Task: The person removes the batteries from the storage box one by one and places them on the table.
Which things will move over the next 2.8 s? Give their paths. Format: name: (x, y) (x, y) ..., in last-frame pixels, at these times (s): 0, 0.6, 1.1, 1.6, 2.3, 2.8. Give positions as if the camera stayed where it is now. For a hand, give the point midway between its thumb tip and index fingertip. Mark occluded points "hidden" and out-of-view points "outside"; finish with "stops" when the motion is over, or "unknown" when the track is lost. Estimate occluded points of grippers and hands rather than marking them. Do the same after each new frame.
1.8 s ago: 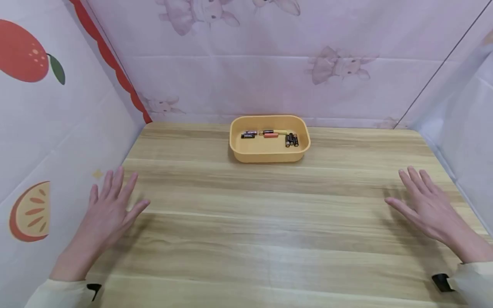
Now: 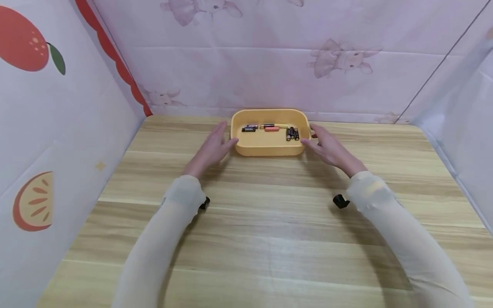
yellow plastic storage box: (270, 133) (271, 133) (272, 137) (273, 153) (274, 178) (273, 198)
orange battery: (271, 129) (271, 129) (273, 133) (274, 147) (276, 170) (276, 187)
black and gold battery: (267, 126) (267, 126) (269, 129) (270, 143) (271, 166) (271, 182)
black battery: (248, 130) (248, 130) (250, 133) (250, 147) (248, 170) (247, 186)
dark red battery: (252, 126) (252, 126) (253, 129) (253, 143) (252, 166) (250, 182)
yellow battery: (281, 126) (281, 126) (283, 129) (286, 144) (288, 167) (289, 183)
left hand: (229, 128) (232, 131) (231, 135) (230, 151) (228, 179) (225, 200)
right hand: (301, 132) (301, 132) (301, 138) (306, 157) (309, 188) (312, 210)

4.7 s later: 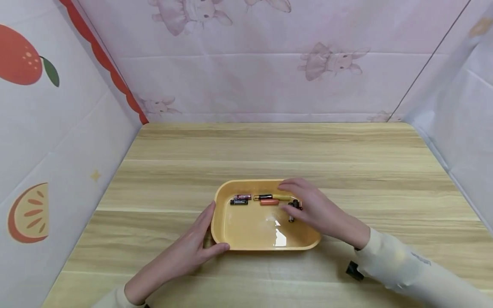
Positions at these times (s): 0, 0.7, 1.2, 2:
orange battery: (269, 203) (267, 203) (267, 204) (284, 178)
right hand: (276, 198) (263, 205) (264, 207) (281, 184)

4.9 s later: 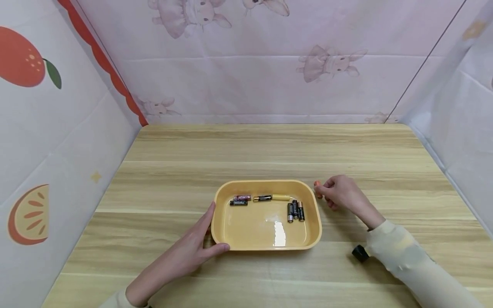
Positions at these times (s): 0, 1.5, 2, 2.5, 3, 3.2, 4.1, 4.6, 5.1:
black and gold battery: (263, 198) (263, 198) (263, 198) (264, 203) (261, 206) (259, 200) (331, 158) (337, 177) (327, 188)
right hand: (315, 193) (263, 189) (258, 200) (262, 206) (257, 210) (257, 206) (323, 165) (330, 181) (322, 192)

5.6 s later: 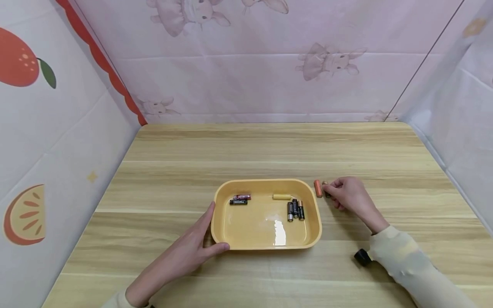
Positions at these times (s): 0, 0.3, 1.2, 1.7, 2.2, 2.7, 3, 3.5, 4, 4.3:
black battery: (238, 202) (238, 202) (238, 202) (238, 202) (238, 202) (237, 205) (237, 212) (239, 203) (271, 164) (303, 150)
right hand: (322, 191) (323, 190) (318, 172) (266, 182) (236, 199) (238, 207) (241, 214) (242, 209) (270, 172) (298, 160)

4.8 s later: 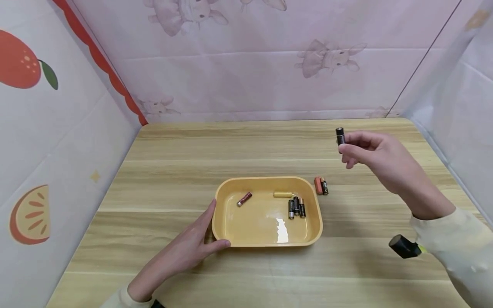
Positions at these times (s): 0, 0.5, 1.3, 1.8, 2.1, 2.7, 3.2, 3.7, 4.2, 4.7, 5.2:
black battery: (340, 139) (352, 149) (338, 179) (332, 185) stops
dark red battery: (244, 199) (244, 199) (244, 199) (244, 199) (244, 199) (244, 199) (244, 199) (244, 199) (244, 199) (244, 200) (249, 209)
right hand: (333, 147) (345, 157) (332, 183) (328, 190) (328, 190) (330, 182) (331, 182) (315, 163) (247, 182) (240, 200) (247, 212)

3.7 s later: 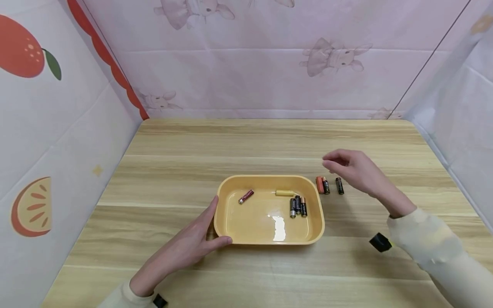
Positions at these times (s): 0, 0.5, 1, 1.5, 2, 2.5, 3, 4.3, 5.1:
dark red battery: (246, 197) (246, 197) (246, 198) (250, 207) (254, 183) (304, 146) (363, 140) (348, 184) (349, 186)
right hand: (318, 162) (251, 179) (243, 197) (249, 209) (258, 191) (304, 157) (355, 150) (344, 189) (346, 179)

